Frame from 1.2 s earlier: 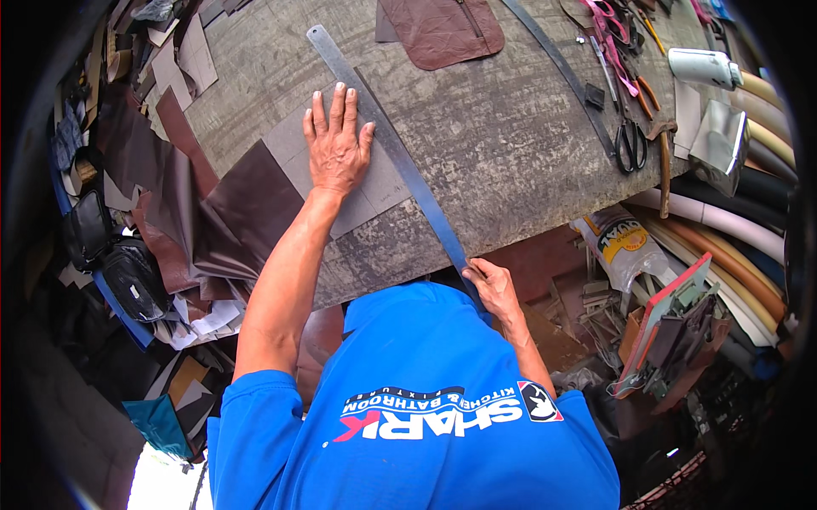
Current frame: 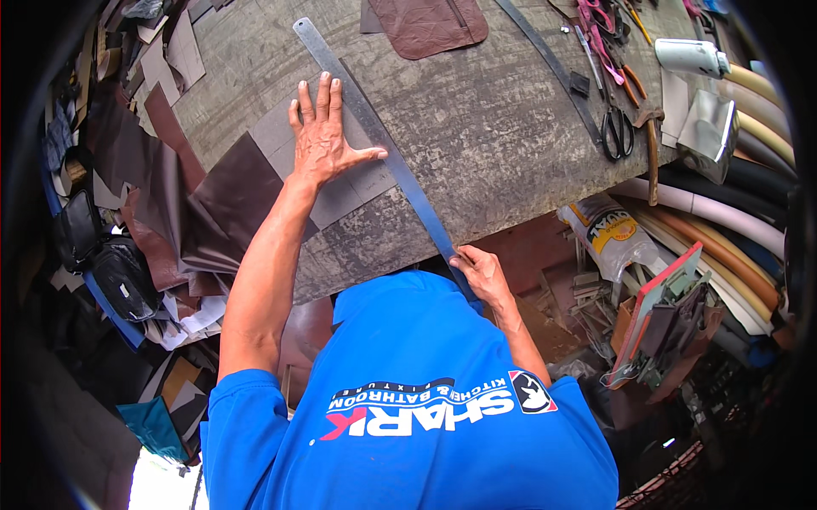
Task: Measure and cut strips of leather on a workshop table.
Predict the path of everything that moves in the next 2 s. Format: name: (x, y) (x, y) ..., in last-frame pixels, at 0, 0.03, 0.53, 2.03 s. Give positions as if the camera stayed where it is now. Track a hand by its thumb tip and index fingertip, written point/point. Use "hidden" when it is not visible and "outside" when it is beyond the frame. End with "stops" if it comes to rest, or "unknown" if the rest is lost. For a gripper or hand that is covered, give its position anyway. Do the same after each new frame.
small teal-handled cutter: hidden hidden (451, 147) (428, 187)
right hand: (455, 259)/(455, 253) (455, 259)/(456, 254) (466, 129)/(459, 123) (428, 183)/(423, 173)

